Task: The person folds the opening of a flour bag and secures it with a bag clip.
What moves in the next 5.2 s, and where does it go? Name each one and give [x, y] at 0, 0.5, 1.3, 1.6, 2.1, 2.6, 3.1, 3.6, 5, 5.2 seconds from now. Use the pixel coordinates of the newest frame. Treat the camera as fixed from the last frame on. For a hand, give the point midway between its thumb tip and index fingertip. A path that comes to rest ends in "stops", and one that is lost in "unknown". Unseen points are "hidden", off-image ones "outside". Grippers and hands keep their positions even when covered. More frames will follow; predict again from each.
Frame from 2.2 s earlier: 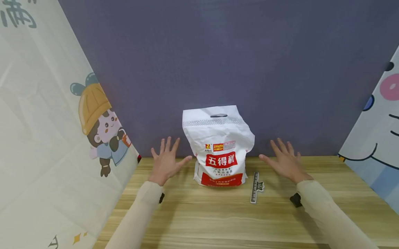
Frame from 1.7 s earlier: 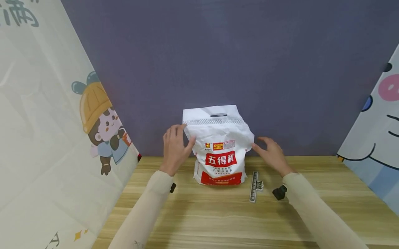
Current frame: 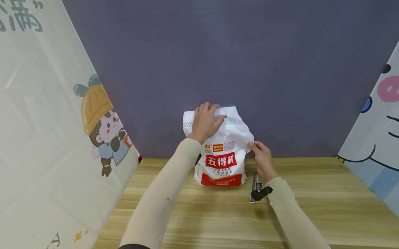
left hand: [224, 111] [226, 108] [227, 109] [227, 110] [227, 109] [227, 108] [226, 108] [227, 110] [237, 119] [236, 119]

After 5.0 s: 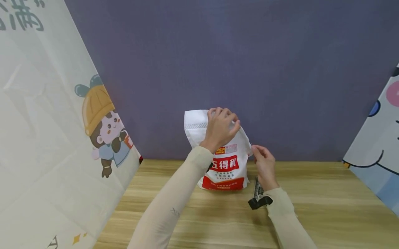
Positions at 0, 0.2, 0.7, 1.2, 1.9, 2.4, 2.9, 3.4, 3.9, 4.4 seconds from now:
left hand: [240, 121] [239, 121] [237, 121] [235, 121] [231, 121] stops
right hand: [255, 147] [256, 144] [245, 131] [241, 132] [245, 138] [249, 144] [253, 147] [256, 149] [260, 154] [262, 173]

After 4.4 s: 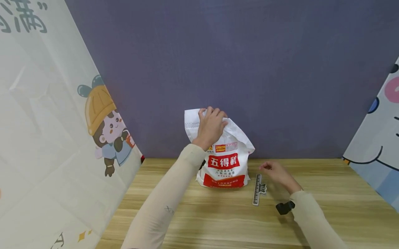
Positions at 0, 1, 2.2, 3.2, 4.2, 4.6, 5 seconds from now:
metal bag clip: [258, 189] [259, 190] [263, 184] [267, 167] [266, 153] [263, 144] [259, 137]
right hand: [262, 170] [269, 190] [268, 179] [275, 166] [276, 151] [272, 141] [269, 134]

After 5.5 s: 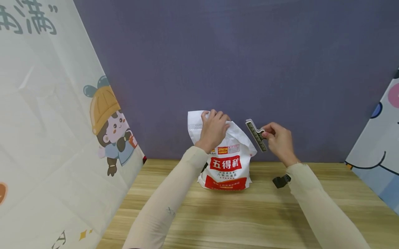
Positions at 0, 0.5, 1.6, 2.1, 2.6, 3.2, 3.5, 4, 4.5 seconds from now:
metal bag clip: [257, 136] [251, 135] [246, 136] stops
right hand: [266, 131] [260, 130] [253, 130] [250, 131] [249, 131] [250, 132] [255, 135] [259, 146] unknown

